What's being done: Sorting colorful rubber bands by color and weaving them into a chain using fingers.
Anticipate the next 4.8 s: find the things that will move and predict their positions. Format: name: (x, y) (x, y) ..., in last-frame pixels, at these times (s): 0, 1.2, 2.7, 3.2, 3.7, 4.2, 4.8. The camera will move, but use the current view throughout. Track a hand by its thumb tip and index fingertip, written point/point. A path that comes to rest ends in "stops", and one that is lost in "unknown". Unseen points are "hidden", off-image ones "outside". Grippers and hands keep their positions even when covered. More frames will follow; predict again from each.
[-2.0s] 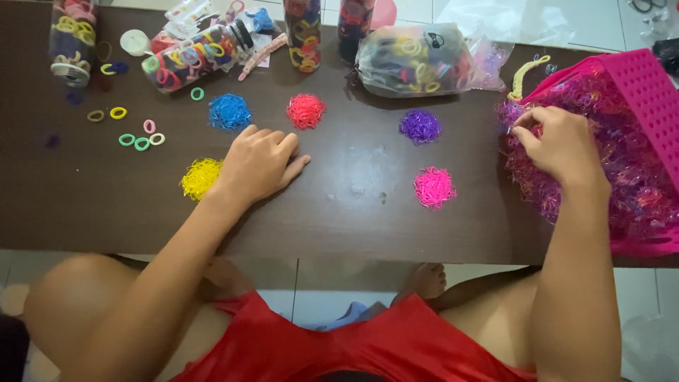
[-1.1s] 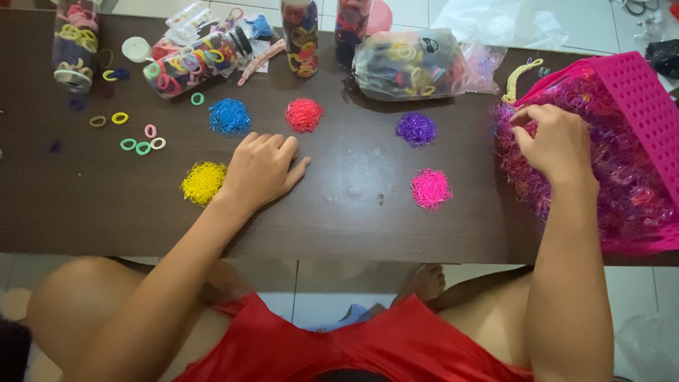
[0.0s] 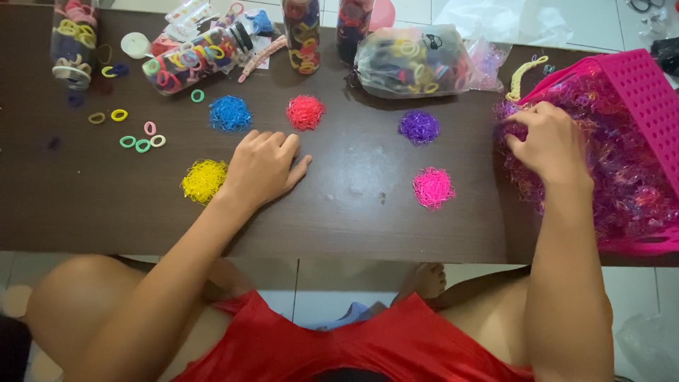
small red rubber band: hidden hidden hidden (391, 157) (381, 164) (372, 163) (300, 111)
left hand: (306, 152)/(288, 152) (306, 152)/(289, 151) (306, 150)/(290, 150) (389, 174)/(387, 157) (372, 161)/(375, 160) (366, 157)/(368, 158) (298, 116)/(296, 111)
right hand: (513, 137)/(511, 119) (497, 138)/(495, 121) (494, 121)/(495, 115) (396, 152)/(397, 150) (387, 167)/(388, 166) (387, 167)/(388, 165) (401, 150)/(402, 141)

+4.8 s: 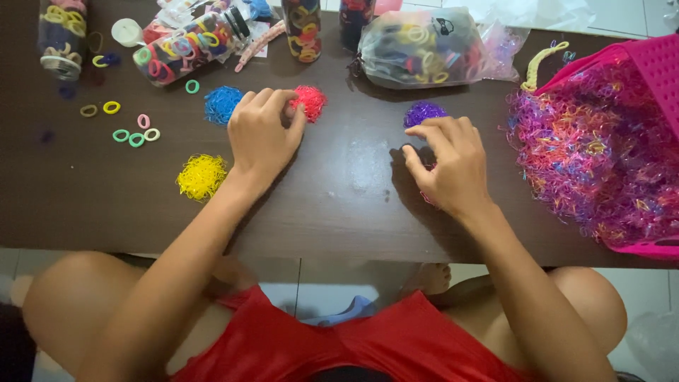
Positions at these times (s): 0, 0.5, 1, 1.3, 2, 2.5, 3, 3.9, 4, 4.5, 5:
left hand: (299, 107)/(296, 102) (349, 175)/(348, 165) stops
right hand: (407, 145)/(408, 135) (517, 120)/(514, 112) (506, 128)/(506, 121) (530, 123)/(525, 116) (510, 128)/(523, 128) (510, 125)/(518, 123) (489, 128)/(494, 115) (484, 119)/(486, 115) (480, 120)/(482, 116) (469, 131)/(478, 123) (540, 110)/(543, 112)

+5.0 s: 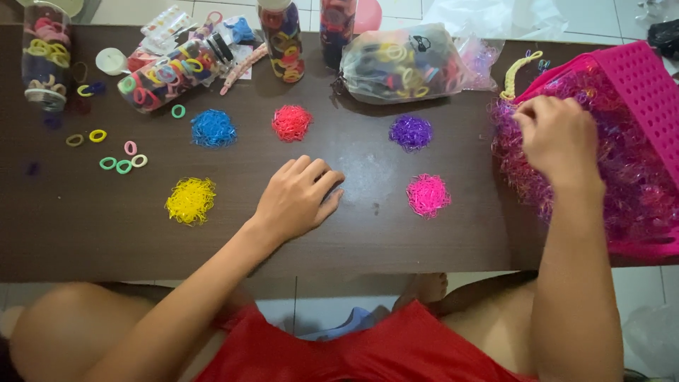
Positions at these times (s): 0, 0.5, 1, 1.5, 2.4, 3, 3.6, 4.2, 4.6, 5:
right hand: (521, 116)/(525, 117) (519, 124)/(517, 120) (496, 133)/(499, 120) (497, 128)/(502, 123) (503, 132)/(501, 124) (457, 161)/(456, 158) (522, 136)/(516, 123) (528, 135)/(520, 130) (514, 135)/(521, 126) (519, 130)/(524, 130)

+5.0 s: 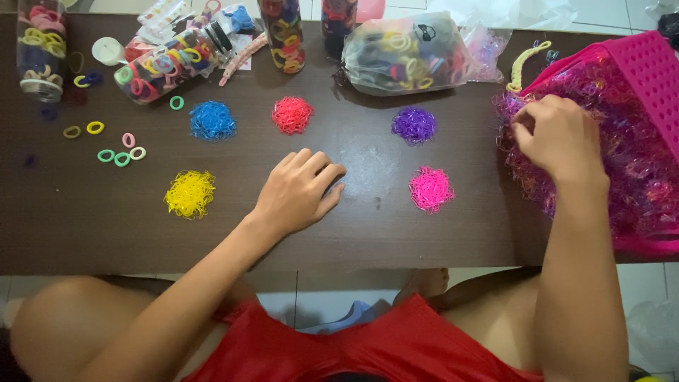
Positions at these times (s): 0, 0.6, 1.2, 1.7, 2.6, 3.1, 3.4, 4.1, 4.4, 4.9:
small yellow rubber band: hidden hidden hidden hidden hidden (531, 105) (523, 100) (358, 202) (244, 145) (188, 178)
left hand: (340, 181)/(340, 170) (339, 181)/(339, 170) (340, 182)/(340, 170) (340, 181)/(340, 170) (340, 181)/(339, 170) (339, 182)/(339, 171) (338, 182)/(338, 170) (350, 201)/(348, 199) (233, 151)/(232, 148) (171, 183)/(175, 174)
right hand: (522, 124)/(528, 124) (543, 114)/(542, 110) (554, 117)/(548, 100) (550, 117)/(544, 109) (554, 105)/(553, 97) (548, 106)/(544, 96) (535, 101)/(535, 98) (368, 198)/(362, 193) (422, 163)/(401, 152) (460, 143)/(441, 120)

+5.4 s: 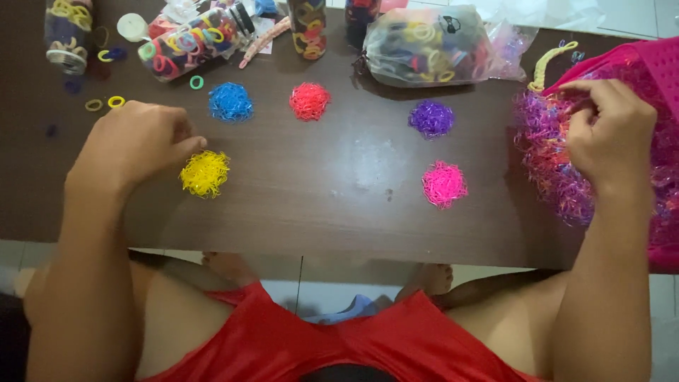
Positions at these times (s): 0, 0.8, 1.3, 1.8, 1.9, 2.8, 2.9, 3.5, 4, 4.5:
small blue rubber band: hidden hidden (367, 192) (221, 85) (208, 80) hidden hidden hidden hidden hidden
left hand: (195, 146)/(179, 143) (300, 147)/(295, 136) (365, 194)/(366, 185) (213, 84)/(209, 82) (197, 81)/(194, 79) (300, 132)/(295, 125) (304, 137)/(300, 129) (305, 137)/(301, 132) (344, 165)/(346, 150) (379, 187)/(378, 164)
right hand: (591, 110)/(568, 86) (506, 123)/(515, 116) (374, 194)/(369, 185) (418, 169)/(416, 151) (427, 164)/(425, 146) (540, 141)/(536, 130) (541, 138)/(537, 129) (526, 139)/(532, 133) (449, 151)/(451, 145) (388, 176)/(395, 176)

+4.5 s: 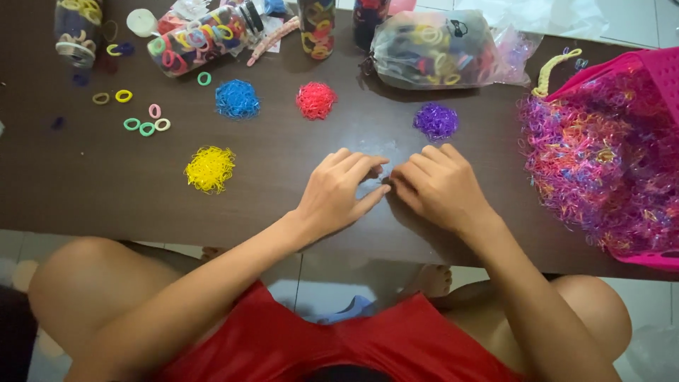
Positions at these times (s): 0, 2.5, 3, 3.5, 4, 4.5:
left hand: (385, 186)/(386, 163) (366, 157)/(364, 152) (347, 155)/(345, 150) (361, 155)/(363, 148) (359, 153)/(358, 146) (357, 153)/(358, 145)

